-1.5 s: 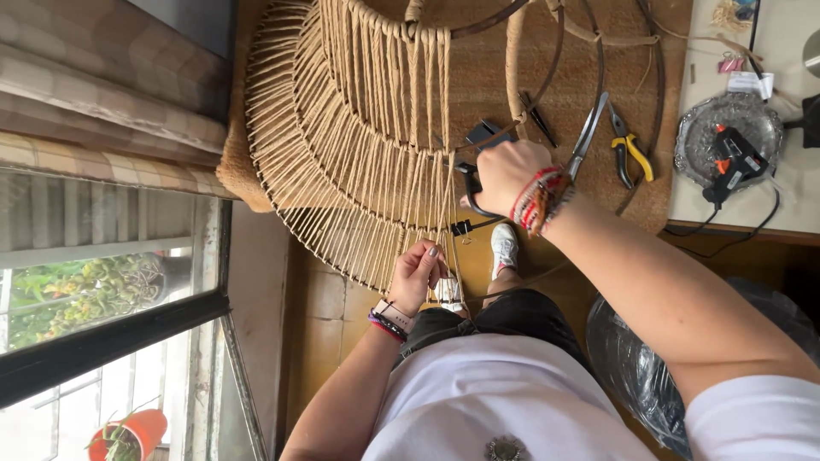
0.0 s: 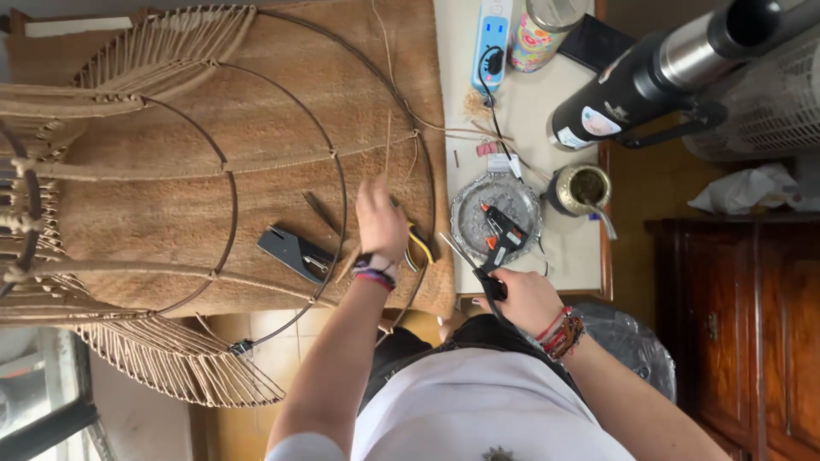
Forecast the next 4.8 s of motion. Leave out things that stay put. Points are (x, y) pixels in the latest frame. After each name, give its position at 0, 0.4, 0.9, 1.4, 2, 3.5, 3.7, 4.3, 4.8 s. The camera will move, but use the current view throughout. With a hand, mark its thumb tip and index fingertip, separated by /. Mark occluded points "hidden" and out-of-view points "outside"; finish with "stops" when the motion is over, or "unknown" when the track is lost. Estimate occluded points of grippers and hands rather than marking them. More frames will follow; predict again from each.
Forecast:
black-handled scissors: (479, 273) (501, 270) (492, 241) (515, 255) (533, 252) (465, 322) (453, 316) (471, 243) (404, 212)
piece of brown twisted paper cord: hidden hidden hidden hidden hidden (425, 313) (424, 317) (390, 251) (383, 255)
left hand: (399, 209)/(382, 171) (459, 165)/(462, 162) (450, 311)/(442, 318) (482, 130)/(483, 135) (508, 122)/(505, 107) (427, 338)/(445, 289) (424, 340)/(443, 284) (388, 265)/(389, 235) (386, 261)/(382, 238)
right hand: (480, 302)/(488, 280) (500, 297)/(507, 275) (490, 267)/(494, 244) (509, 281)/(519, 261) (524, 280)/(532, 262) (496, 384)/(487, 346) (471, 363)/(468, 329) (478, 280)/(469, 253) (419, 230)/(412, 214)

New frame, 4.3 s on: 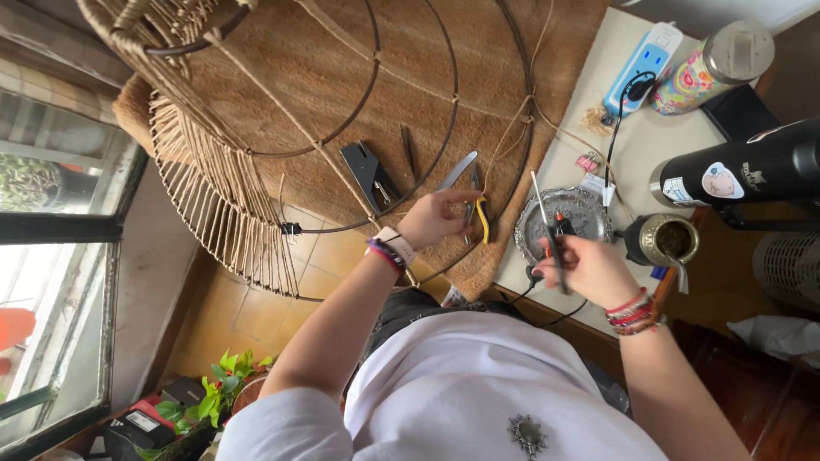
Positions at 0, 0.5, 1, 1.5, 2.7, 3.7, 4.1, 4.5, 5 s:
black-handled scissors: (551, 237) (482, 188) (479, 174) stops
piece of brown twisted paper cord: (466, 211) (453, 213) (482, 235) (562, 285) (567, 302) (565, 289) (557, 275) (551, 280) (554, 282)
left hand: (458, 222)/(473, 196) (453, 220)/(460, 198) (472, 236)/(469, 229) (539, 274)/(547, 290) (545, 301)/(542, 300) (563, 282)/(548, 277) (558, 285)/(547, 279) (543, 280)/(528, 278) (549, 287)/(536, 283)
right hand: (541, 275)/(541, 247) (487, 211)/(489, 194) (497, 249)/(495, 231) (598, 284)/(599, 286) (597, 307)/(603, 301) (575, 289)/(578, 292) (573, 272)/(569, 289) (561, 279)/(562, 280) (572, 277)/(562, 282)

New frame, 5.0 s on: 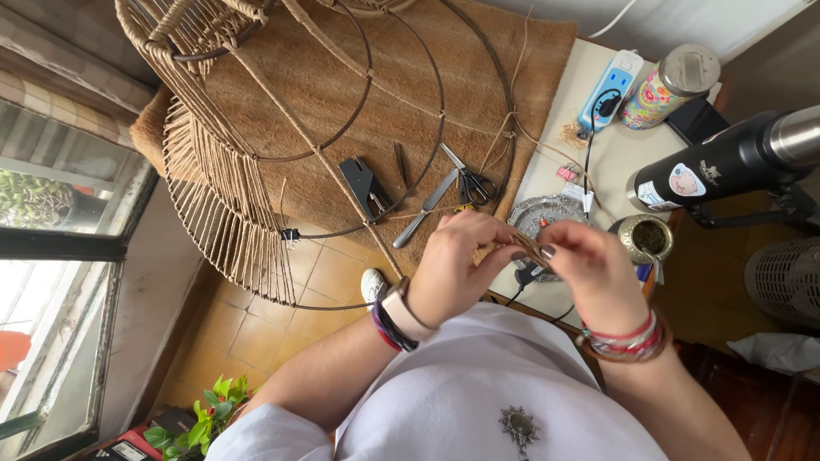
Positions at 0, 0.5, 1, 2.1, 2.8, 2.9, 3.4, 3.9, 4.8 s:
piece of brown twisted paper cord: (529, 247) (519, 247) (514, 244) (527, 230) (524, 232) (524, 232) (492, 231) (524, 254) (523, 257)
left hand: (524, 247)/(513, 246) (520, 252)/(503, 251) (531, 269)/(517, 243) (508, 230)/(499, 234) (511, 220)/(504, 233) (514, 225)/(507, 240) (476, 224)/(481, 253) (514, 245)/(505, 271) (523, 268)/(513, 292)
right hand: (546, 244)/(539, 252) (536, 245)/(533, 244) (532, 247)/(527, 252) (527, 246)/(533, 260) (538, 243)/(539, 253) (541, 227)/(537, 227) (607, 204)/(596, 209) (535, 221)/(543, 236) (526, 225)/(530, 236)

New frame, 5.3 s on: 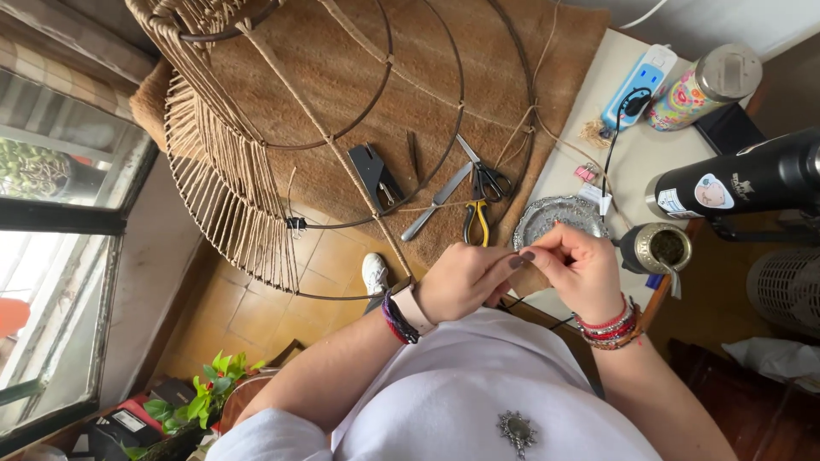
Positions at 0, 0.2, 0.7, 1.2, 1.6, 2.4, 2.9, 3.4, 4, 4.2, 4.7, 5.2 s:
black-handled scissors: (480, 169) (480, 169) (478, 174) (507, 192) (538, 271) (508, 325) (473, 441) outside outside outside outside outside
piece of brown twisted paper cord: (528, 275) (508, 265) (466, 206) (458, 197) (507, 210) (472, 296) (438, 433) outside (419, 454) outside outside outside
left hand: (520, 258)/(507, 290) (497, 249)/(492, 282) (460, 200)/(463, 193) (463, 201)/(461, 177) (510, 229)/(503, 185) (477, 313)/(469, 273) (448, 448)/(437, 418) outside outside outside outside/(380, 457) outside/(379, 455)
right hand: (528, 246)/(532, 252) (506, 233)/(506, 238) (493, 196)/(496, 176) (511, 218)/(520, 194) (514, 314)/(514, 270) (485, 360)/(491, 335) (449, 457)/(460, 447) outside outside/(450, 451) (443, 460)/(467, 460) outside outside

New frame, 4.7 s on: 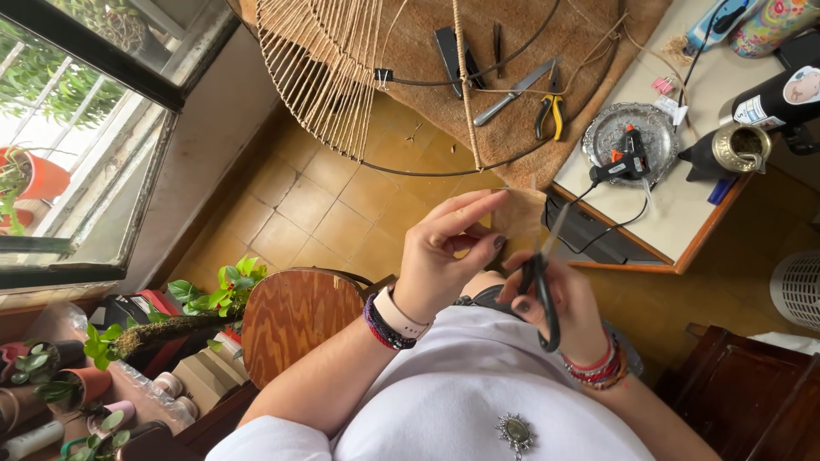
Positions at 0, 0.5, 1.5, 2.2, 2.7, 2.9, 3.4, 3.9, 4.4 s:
black-handled scissors: (541, 266) (532, 262) (532, 254) (578, 296) (570, 291) (568, 290) (562, 286) (557, 286) (570, 288)
piece of brown twisted paper cord: (519, 215) (516, 212) (511, 223) (529, 255) (532, 254) (534, 254) (532, 250) (528, 246) (507, 230)
left hand: (498, 237)/(496, 194) (500, 231)/(497, 189) (497, 242)/(497, 201) (500, 281)/(524, 235) (509, 282)/(527, 236) (509, 281)/(530, 236) (504, 279)/(528, 234) (493, 279)/(522, 231) (479, 254)/(496, 214)
right hand: (505, 299)/(508, 266) (502, 291)/(507, 271) (502, 277)/(505, 270) (591, 349)/(567, 318) (580, 342)/(561, 305) (580, 339)/(566, 304) (575, 329)/(563, 297) (569, 342)/(559, 304) (584, 342)/(568, 305)

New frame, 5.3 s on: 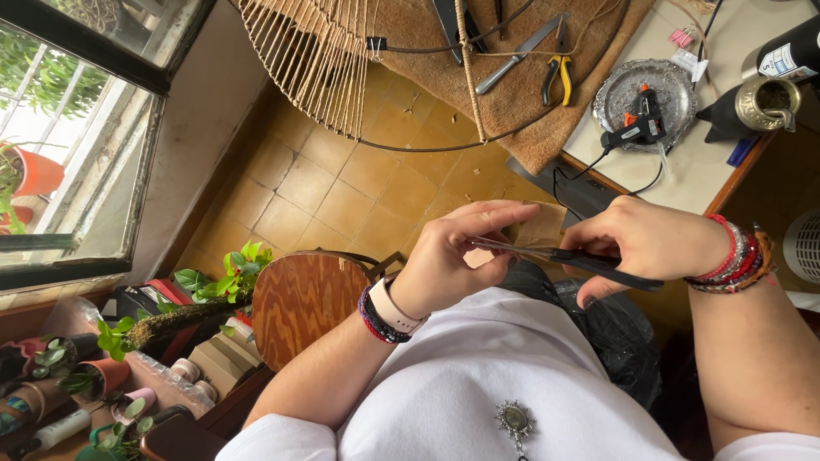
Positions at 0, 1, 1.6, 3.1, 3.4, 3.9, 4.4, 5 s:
black-handled scissors: (564, 256) (575, 275) (561, 239) (561, 240) (587, 253) (557, 252) (555, 250) (588, 134)
piece of brown twisted paper cord: (539, 228) (536, 244) (501, 200) (473, 215) (486, 240) (496, 248) (493, 247) (501, 185)
left hand: (505, 255)/(534, 215) (517, 247)/(502, 207) (496, 214)/(500, 201) (471, 231)/(486, 217) (480, 239)/(494, 220) (486, 255)/(505, 229) (485, 252)/(502, 226) (502, 181)/(513, 144)
right hand: (581, 309)/(557, 269) (593, 314)/(591, 281) (552, 295)/(539, 255) (563, 284)/(555, 271) (597, 305)/(586, 279) (575, 302)/(562, 262) (572, 292)/(562, 256) (554, 178)/(555, 149)

